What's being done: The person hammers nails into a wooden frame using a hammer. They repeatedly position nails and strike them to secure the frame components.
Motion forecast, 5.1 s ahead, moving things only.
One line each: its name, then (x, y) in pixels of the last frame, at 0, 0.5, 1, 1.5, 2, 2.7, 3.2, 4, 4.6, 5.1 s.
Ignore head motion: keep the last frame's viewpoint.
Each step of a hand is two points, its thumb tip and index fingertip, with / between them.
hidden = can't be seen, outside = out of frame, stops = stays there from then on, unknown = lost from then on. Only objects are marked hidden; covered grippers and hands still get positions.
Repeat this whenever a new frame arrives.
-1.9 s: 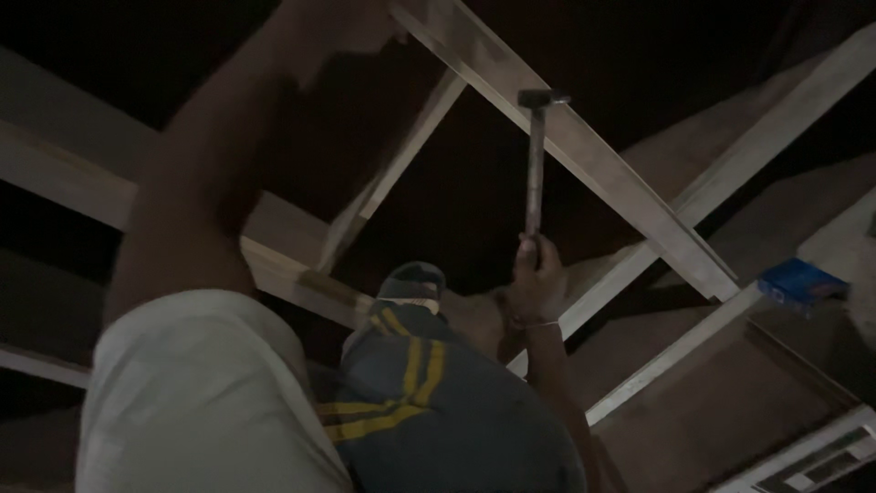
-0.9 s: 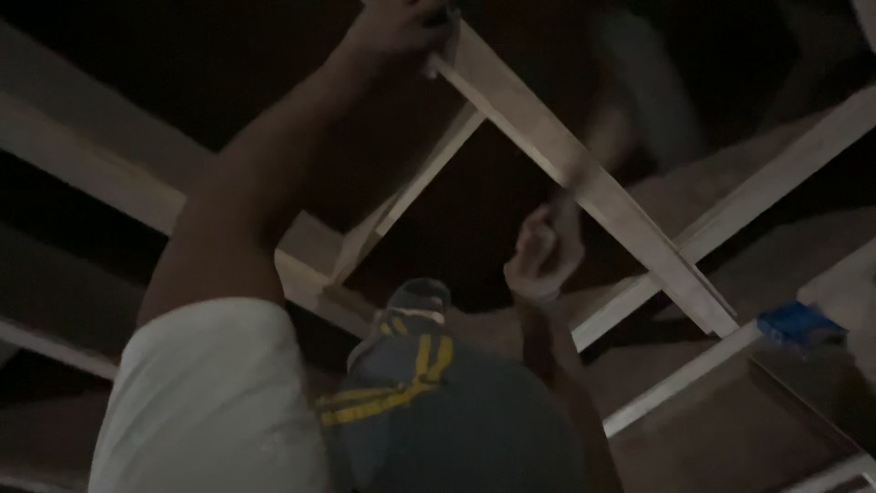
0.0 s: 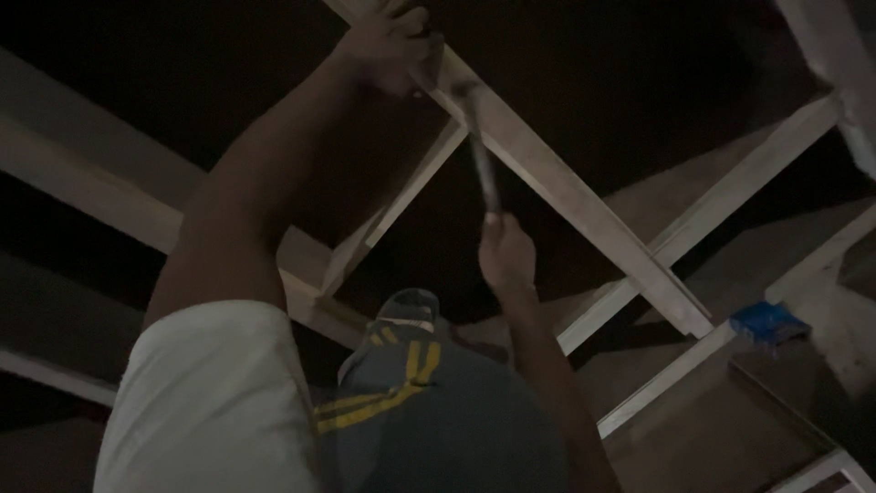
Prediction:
hammer with metal head: (482, 157) (502, 159) (552, 161) (625, 240) (553, 131) (388, 201) (393, 156) (343, 57) (407, 137) (567, 97)
left hand: (416, 88)/(431, 48) (400, 80)/(425, 47) outside outside outside (306, 177)/(319, 164) outside outside outside outside
right hand: (496, 219)/(491, 236) (497, 211)/(494, 221) (509, 222)/(507, 231) (542, 266)/(560, 261) (471, 146)/(483, 150) (314, 197)/(325, 190) (335, 195)/(326, 201) (319, 134)/(341, 98) (351, 177)/(400, 167) (530, 130)/(555, 117)

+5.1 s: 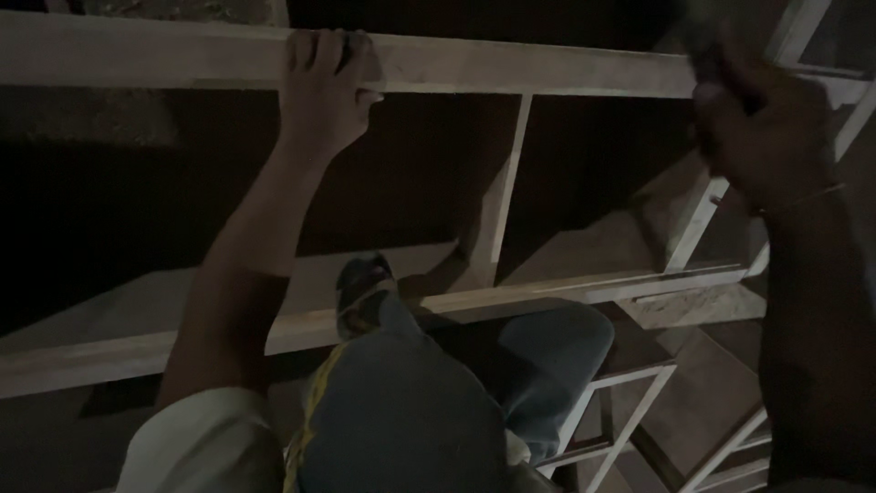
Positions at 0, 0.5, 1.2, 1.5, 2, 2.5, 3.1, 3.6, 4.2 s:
hammer with metal head: (705, 48) (697, 72) (474, 138) (458, 139) (546, 177) (508, 174) (536, 197) (473, 142) (463, 150)
left hand: (371, 89)/(356, 40) (369, 88)/(356, 43) (366, 87)/(355, 40) (363, 93)/(351, 43) (363, 86)/(353, 34) (365, 86)/(353, 36) (355, 84)/(358, 49) (411, 198)/(409, 163) (416, 240)/(403, 228)
right hand: (685, 105)/(694, 69) (659, 109)/(659, 82) (479, 209)/(493, 210) (476, 206)/(488, 205) (490, 201)/(496, 198) (471, 200)/(479, 196) (466, 209)/(474, 208) (444, 226)/(447, 218) (437, 222)/(433, 213)

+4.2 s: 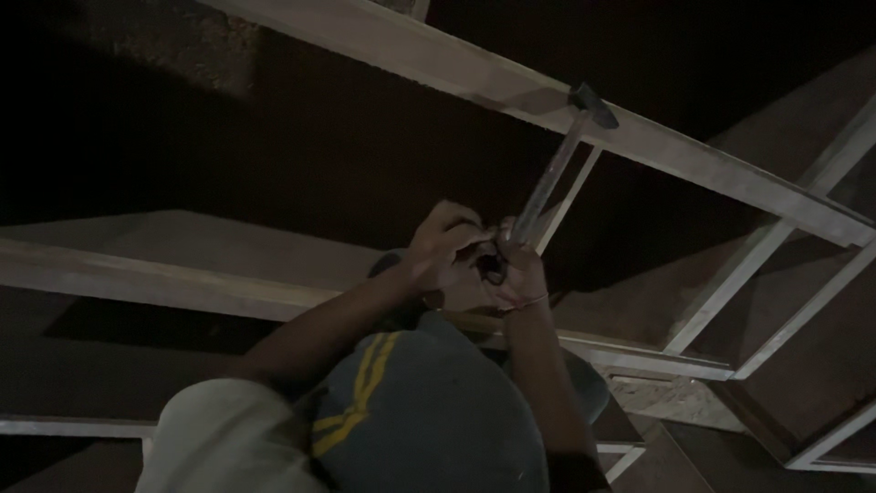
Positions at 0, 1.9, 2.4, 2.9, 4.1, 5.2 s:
hammer with metal head: (550, 178) (501, 132) (485, 125) (491, 143) (467, 132) (406, 78)
left hand: (486, 246)/(482, 231) (347, 26)/(347, 22) (356, 50)/(358, 5) (360, 49)/(365, 8) (426, 204)/(420, 194) (266, 22)/outside
right hand: (503, 237)/(503, 227) (501, 208)/(518, 174) (477, 198)/(480, 180) (496, 192)/(497, 164) (453, 194)/(446, 179) (437, 166)/(445, 111)

